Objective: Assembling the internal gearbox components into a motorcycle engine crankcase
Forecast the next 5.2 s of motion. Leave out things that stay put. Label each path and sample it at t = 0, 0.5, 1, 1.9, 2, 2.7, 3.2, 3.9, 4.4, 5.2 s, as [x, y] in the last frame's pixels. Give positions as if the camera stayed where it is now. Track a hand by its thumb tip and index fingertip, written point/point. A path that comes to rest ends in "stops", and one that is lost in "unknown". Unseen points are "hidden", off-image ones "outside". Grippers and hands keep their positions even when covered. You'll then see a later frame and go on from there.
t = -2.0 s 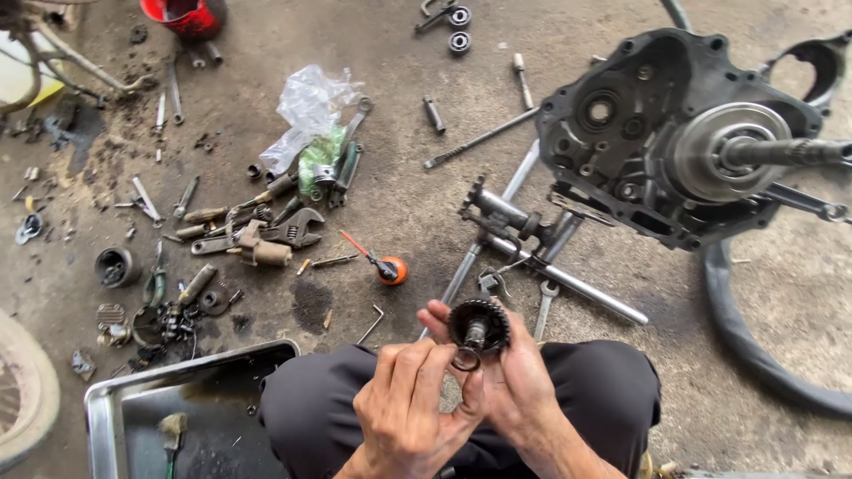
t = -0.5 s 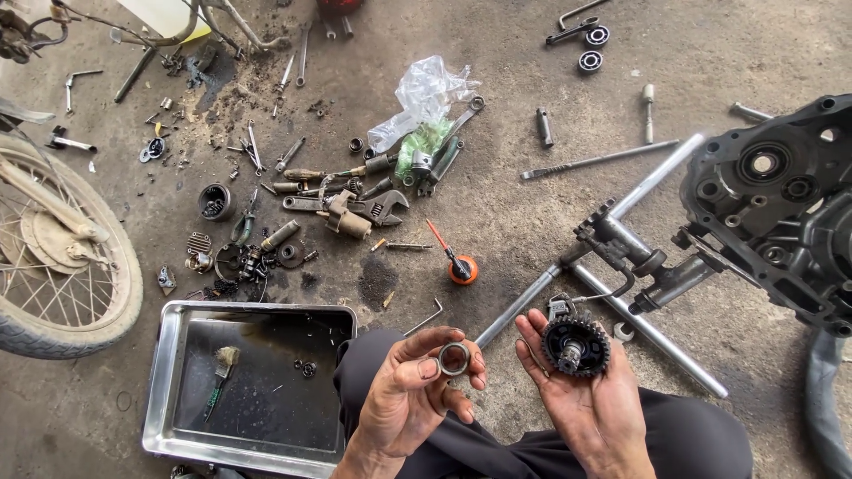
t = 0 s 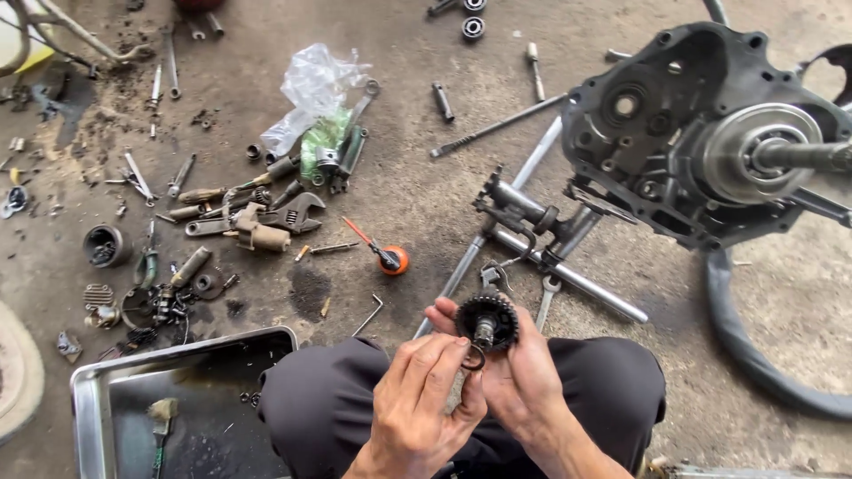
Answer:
dark shaft with large gears: [486, 323] [486, 330] [481, 330] [478, 328] [477, 328] [538, 274] [522, 270] [522, 283] [531, 281] [520, 276]
thick metal bushing ring: [471, 357] [492, 344] hidden hidden hidden hidden hidden hidden hidden hidden
small shiny washer: hidden hidden hidden hidden hidden hidden [241, 405] [261, 372] [252, 383] [236, 400]
left hand: [476, 372]/[464, 341] [497, 352]/[482, 327] [479, 336]/[469, 316] [475, 332]/[467, 313] [475, 333]/[466, 315] [230, 437]/[235, 423] [274, 411]/[263, 403] [264, 373]/[260, 373] [270, 375]/[261, 369] [234, 400]/[231, 393]
right hand: [501, 303]/[463, 306] [489, 309]/[448, 319] [485, 308]/[443, 316] [482, 308]/[457, 320] [482, 309]/[448, 317] [529, 264]/[516, 259] [526, 270]/[512, 258] [521, 277]/[508, 269] [525, 268]/[512, 268] [527, 279]/[512, 263]

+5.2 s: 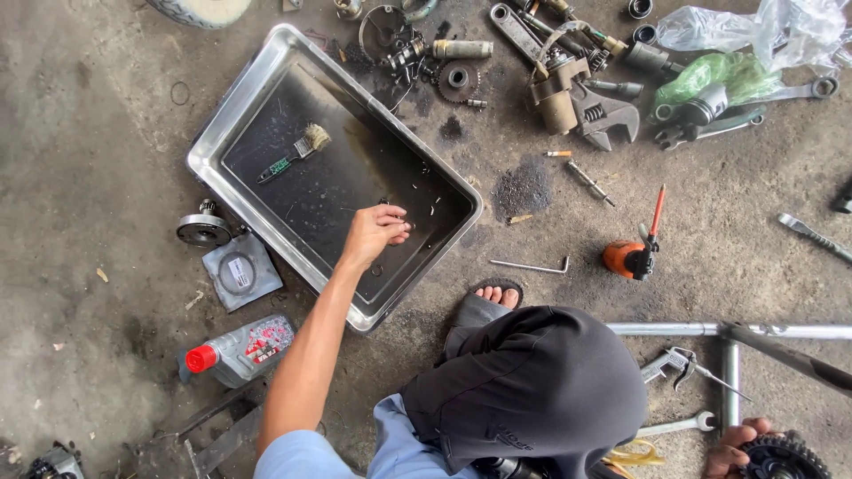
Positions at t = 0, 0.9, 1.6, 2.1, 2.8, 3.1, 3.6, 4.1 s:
dark shaft with large gears: [783, 460] [773, 462] [767, 464] [756, 462] outside outside outside outside
thin dark washer: hidden hidden [397, 168] [461, 232] [642, 411] outside outside outside
left hand: [407, 226]/[406, 214] [431, 185]/[432, 167] [408, 174]/[399, 165] [335, 212]/[332, 208] [445, 193]/[446, 190] outside outside outside
right hand: [795, 478]/[783, 439] [788, 453]/[778, 438] [775, 448]/[760, 434] [771, 445]/[755, 432] outside/[750, 439] outside outside outside

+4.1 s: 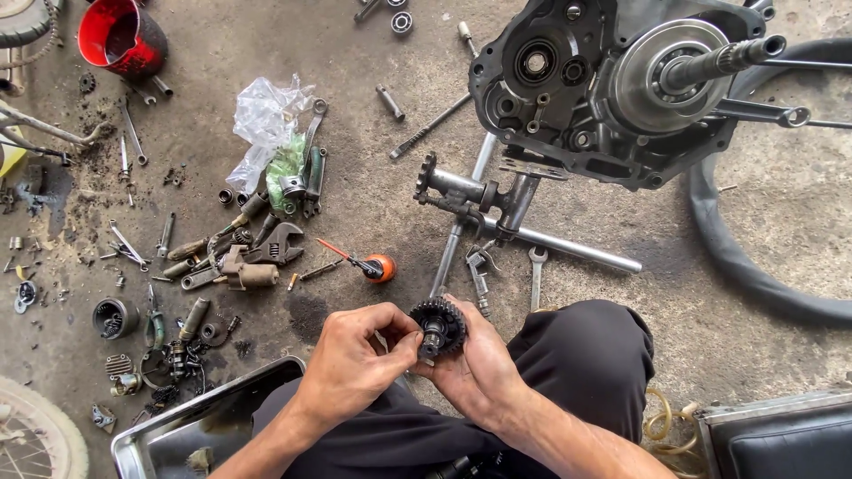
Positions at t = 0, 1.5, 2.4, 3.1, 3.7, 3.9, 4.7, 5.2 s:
dark shaft with large gears: [437, 329] [437, 276] [457, 345] [470, 328] [499, 329] [520, 324] [543, 332] [544, 322]
gear shaft with bearing and shift drum: [458, 470] [458, 470] [458, 470] [458, 470] [458, 470] [458, 470] outside outside
left hand: [415, 338]/[415, 348] [411, 316]/[413, 283] [430, 442]/[410, 408] outside/[450, 440] [471, 464]/[467, 445] outside/[482, 461] outside/[494, 452] outside
right hand: [446, 299]/[437, 314] [461, 263]/[446, 251] [484, 330]/[464, 322] [503, 311]/[477, 306] [528, 315]/[501, 306] [551, 309]/[520, 302] [579, 319]/[541, 309] [586, 306]/[545, 300]

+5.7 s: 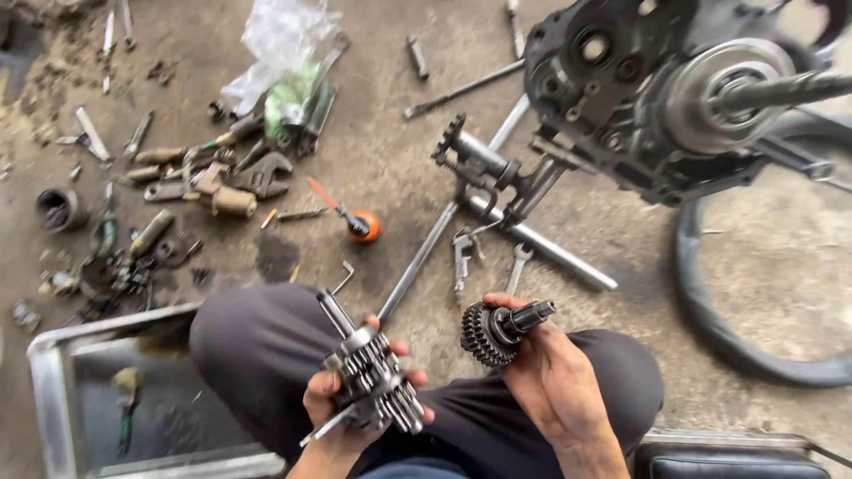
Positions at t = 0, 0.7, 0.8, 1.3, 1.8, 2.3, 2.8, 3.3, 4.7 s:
dark shaft with large gears: [499, 330] [424, 295] [414, 296] [394, 274] [419, 274] [392, 293] [381, 325] [389, 341] [360, 352]
gear shaft with bearing and shift drum: [371, 377] [414, 222] [413, 220] [411, 228] [425, 241] [404, 253] [395, 279] [393, 290] [341, 325]
left hand: [335, 381]/[374, 322] [376, 235]/[363, 202] [375, 233]/[356, 198] [362, 247]/[351, 202] [387, 274]/[390, 216] [355, 292]/[371, 217] [337, 318]/[360, 234] [356, 282]/[360, 242] [270, 365]/[283, 285]
right hand: [535, 313]/[495, 300] [427, 304]/[426, 268] [415, 301]/[419, 263] [399, 274]/[398, 244] [416, 261]/[419, 227] [383, 343]/[426, 273] [386, 374]/[415, 324] [385, 387]/[440, 307] [355, 375]/[391, 311]

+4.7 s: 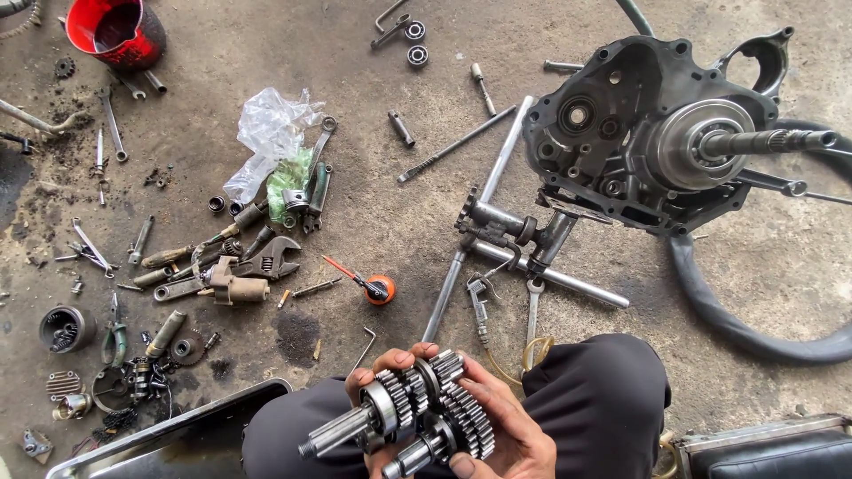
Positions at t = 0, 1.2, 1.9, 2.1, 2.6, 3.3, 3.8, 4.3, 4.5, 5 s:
dark shaft with large gears: [453, 431] [463, 357] [499, 348] [514, 352] [478, 335] [462, 329] [410, 321] [385, 344] [396, 344] [429, 334]
gear shaft with bearing and shift drum: [397, 399] [420, 361] [450, 347] [460, 349] [420, 334] [407, 336] [372, 341] [348, 352] [357, 352] [377, 340]
left hand: [375, 463]/[369, 381] [444, 426]/[400, 326] [499, 414]/[433, 303] [511, 428]/[457, 319] [416, 364]/[395, 291] [380, 365]/[368, 299] [346, 356]/[351, 294] [318, 367]/[337, 300] [328, 368]/[349, 303] [344, 380]/[337, 302]
right hand: [452, 455]/[465, 383] [490, 342]/[452, 322] [519, 317]/[472, 304] [533, 323]/[484, 301] [516, 314]/[474, 293] [494, 343]/[473, 287] [445, 368]/[439, 297] [427, 372]/[422, 340] [424, 380]/[424, 343] [461, 351]/[463, 316]

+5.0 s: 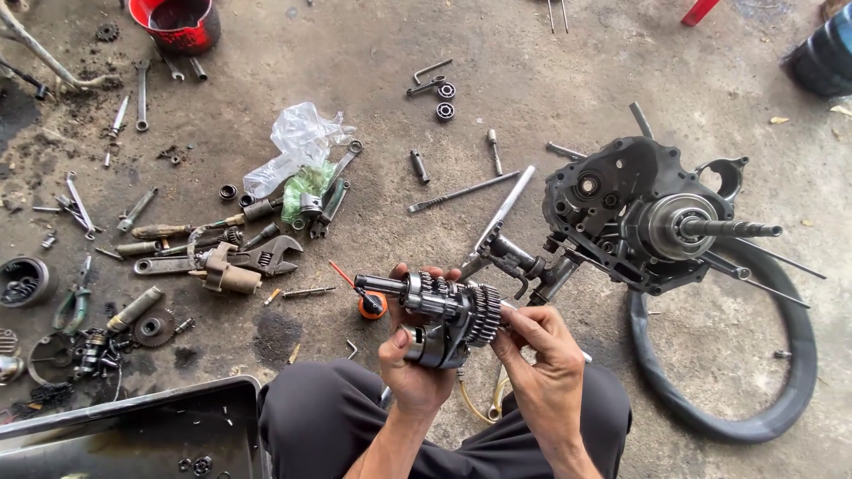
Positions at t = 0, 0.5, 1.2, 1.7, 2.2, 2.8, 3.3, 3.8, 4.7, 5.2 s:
dark shaft with large gears: [475, 313] [540, 354] [554, 363] [562, 368] [553, 364] [545, 350] [557, 314] [597, 238] hidden hidden
gear shaft with bearing and shift drum: [429, 311] [498, 358] [515, 361] [522, 371] [511, 369] [516, 337] [586, 310] [651, 224] [664, 197] [654, 191]
left hand: [406, 334]/[404, 271] [500, 404]/[516, 335] [577, 414]/[566, 320] [494, 368]/[497, 328] [494, 369]/[491, 318] [532, 367]/[507, 306] [621, 271]/[615, 252] [669, 174]/[655, 178] [734, 181]/[730, 144] [686, 168]/[690, 140]
right hand: [492, 337]/[500, 306] [576, 345]/[518, 336] [550, 359]/[512, 328] [568, 399]/[571, 347] [532, 400]/[558, 350] [538, 371]/[552, 317] [611, 297]/[546, 284] [670, 241]/[594, 238] [697, 221]/[644, 204] [689, 188]/[636, 185]

